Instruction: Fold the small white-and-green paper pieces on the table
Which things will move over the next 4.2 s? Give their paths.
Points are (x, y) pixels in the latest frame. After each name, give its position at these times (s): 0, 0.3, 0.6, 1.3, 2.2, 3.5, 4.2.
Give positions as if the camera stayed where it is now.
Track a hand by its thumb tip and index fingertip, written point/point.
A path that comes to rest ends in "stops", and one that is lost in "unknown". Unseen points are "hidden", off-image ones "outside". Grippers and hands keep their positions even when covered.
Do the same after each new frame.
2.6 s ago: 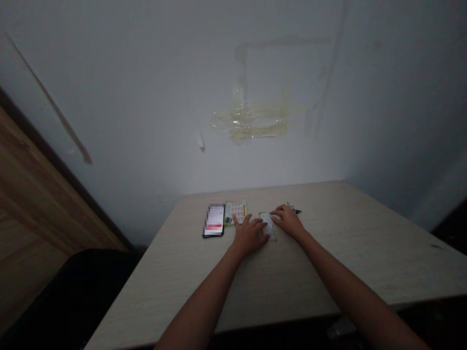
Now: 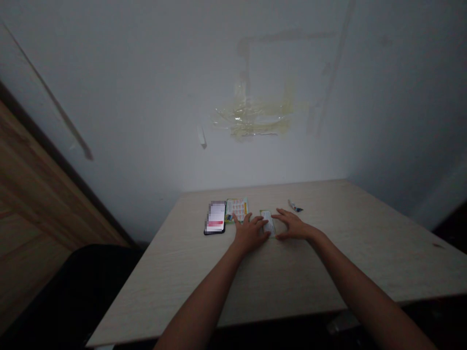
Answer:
right hand: (278, 239)/(272, 216) (278, 226)/(275, 225) (277, 222)/(273, 222) (275, 216)/(271, 214) (272, 216)/(270, 211) (276, 232)/(271, 219) (277, 237)/(271, 219)

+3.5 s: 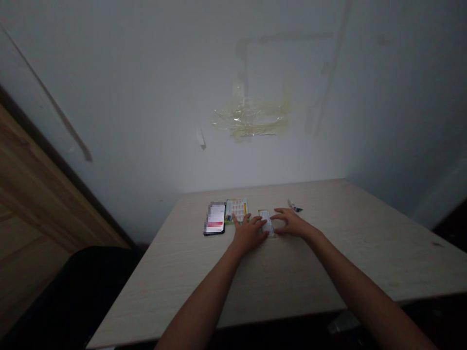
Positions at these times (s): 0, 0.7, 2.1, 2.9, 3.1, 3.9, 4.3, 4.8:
left hand: (268, 233)/(268, 221) (268, 233)/(268, 221) (265, 227)/(264, 223) (266, 230)/(263, 216) (266, 230)/(261, 214) (264, 230)/(261, 223) stops
right hand: (276, 232)/(271, 219) (277, 237)/(271, 219) (270, 230)/(268, 225) (273, 224)/(267, 218) (276, 224)/(266, 212) (278, 223)/(272, 217) (276, 227)/(269, 220) (275, 236)/(268, 219)

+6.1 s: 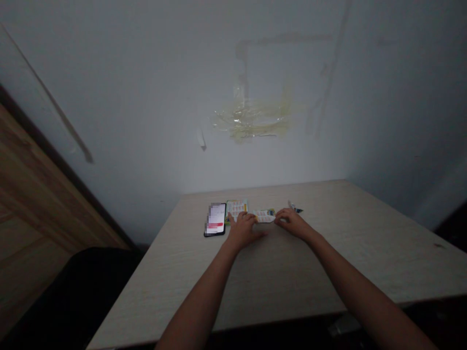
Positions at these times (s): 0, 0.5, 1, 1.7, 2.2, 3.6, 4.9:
left hand: (264, 232)/(259, 224) (258, 224)/(255, 226) (259, 224)/(260, 219) (262, 227)/(263, 222) stops
right hand: (276, 222)/(275, 222) (274, 222)/(278, 223) (274, 225)/(269, 220) (274, 226)/(270, 224) (270, 226)/(268, 226) (266, 220)/(267, 219) (270, 219)/(269, 218)

